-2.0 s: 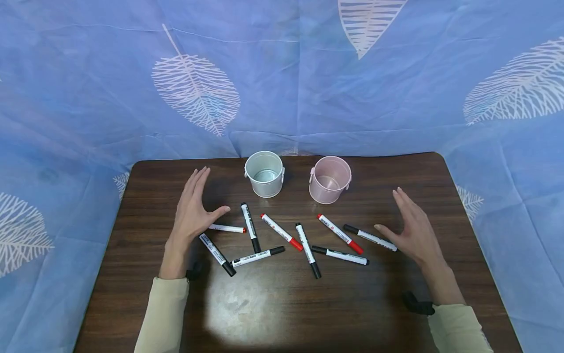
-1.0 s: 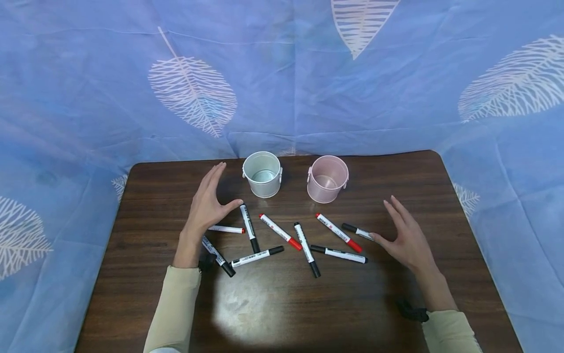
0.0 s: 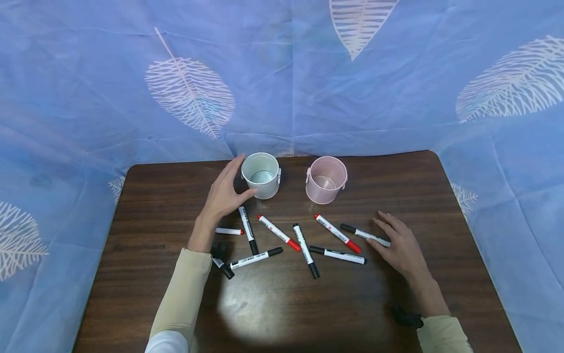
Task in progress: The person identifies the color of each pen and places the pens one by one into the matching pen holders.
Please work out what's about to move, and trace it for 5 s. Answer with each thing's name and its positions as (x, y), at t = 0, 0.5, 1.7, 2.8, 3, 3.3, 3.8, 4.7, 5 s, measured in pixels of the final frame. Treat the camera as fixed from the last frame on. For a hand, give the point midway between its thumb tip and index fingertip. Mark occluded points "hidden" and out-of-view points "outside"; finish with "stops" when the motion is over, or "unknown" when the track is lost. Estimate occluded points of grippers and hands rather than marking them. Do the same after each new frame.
white marker with black cap: (366, 235) (367, 235) (373, 231) (366, 208) (361, 199) (352, 190) (341, 180) (317, 162) (307, 154)
right hand: (378, 232) (377, 237) (380, 232) (378, 207) (376, 200) (366, 191) (354, 180) (328, 158) (319, 151)

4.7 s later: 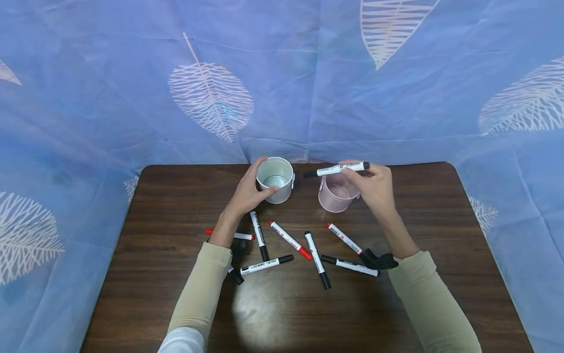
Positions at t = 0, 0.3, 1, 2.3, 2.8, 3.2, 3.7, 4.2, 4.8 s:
white marker with black cap: (336, 170) (326, 161) (307, 153) (281, 169) (281, 174) stops
right hand: (347, 167) (337, 158) (320, 149) (289, 164) (289, 166) (292, 158) (292, 168) (293, 173) (301, 193)

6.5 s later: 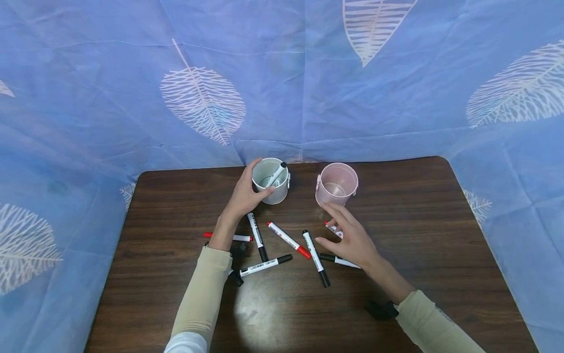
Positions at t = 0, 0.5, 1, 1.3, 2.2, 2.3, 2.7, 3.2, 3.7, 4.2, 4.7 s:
white marker with black cap: (347, 263) (347, 263) (347, 263) (347, 263) (347, 263) (347, 263) (347, 262) (352, 259) (354, 254) (346, 238) (333, 226)
right hand: (326, 222) (337, 233) (338, 244) (343, 251) (353, 263) (354, 264) (356, 264) (360, 261) (362, 254) (355, 238) (348, 224)

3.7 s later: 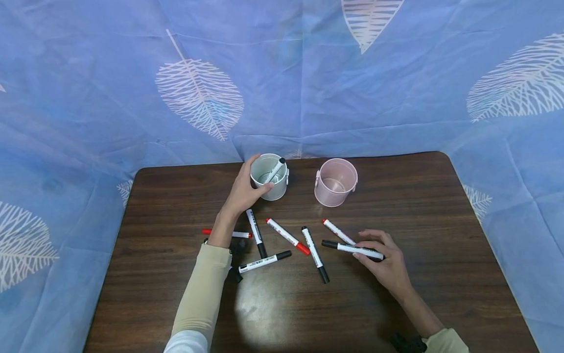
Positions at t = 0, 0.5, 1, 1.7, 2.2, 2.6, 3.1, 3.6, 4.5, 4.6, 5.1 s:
white marker with black cap: (353, 250) (345, 233) (335, 220) (330, 206) (314, 191) (308, 182) (305, 174) (299, 163) (289, 161) stops
right hand: (362, 251) (355, 234) (347, 221) (343, 206) (329, 192) (321, 183) (318, 174) (310, 163) (299, 161) (297, 161) (294, 163)

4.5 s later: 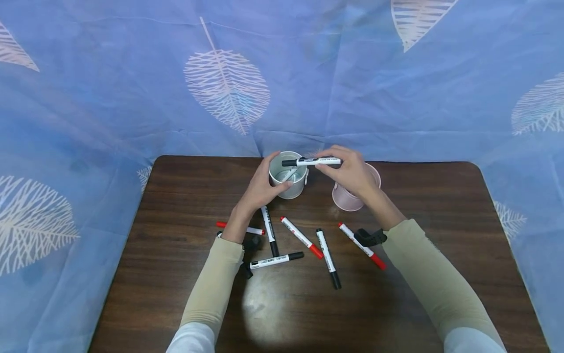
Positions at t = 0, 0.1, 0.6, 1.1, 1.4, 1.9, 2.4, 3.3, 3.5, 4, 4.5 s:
white marker with black cap: (312, 162) (310, 162) (308, 165) (301, 171) (301, 171) (292, 167) stops
right hand: (322, 162) (319, 162) (317, 164) (309, 170) (309, 170) (310, 162) (315, 171) (325, 189) (327, 193) (327, 207) (331, 222)

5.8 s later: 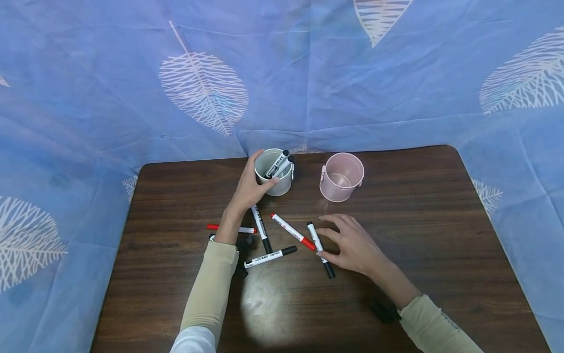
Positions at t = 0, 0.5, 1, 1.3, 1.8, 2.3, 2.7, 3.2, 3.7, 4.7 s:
white marker with black cap: (320, 249) (320, 249) (317, 248) (317, 247) (318, 243) (322, 232) (324, 219) (325, 215) (326, 197) (323, 185)
right hand: (324, 244) (324, 252) (327, 258) (331, 256) (334, 248) (337, 236) (340, 223) (341, 218) (344, 200) (341, 189)

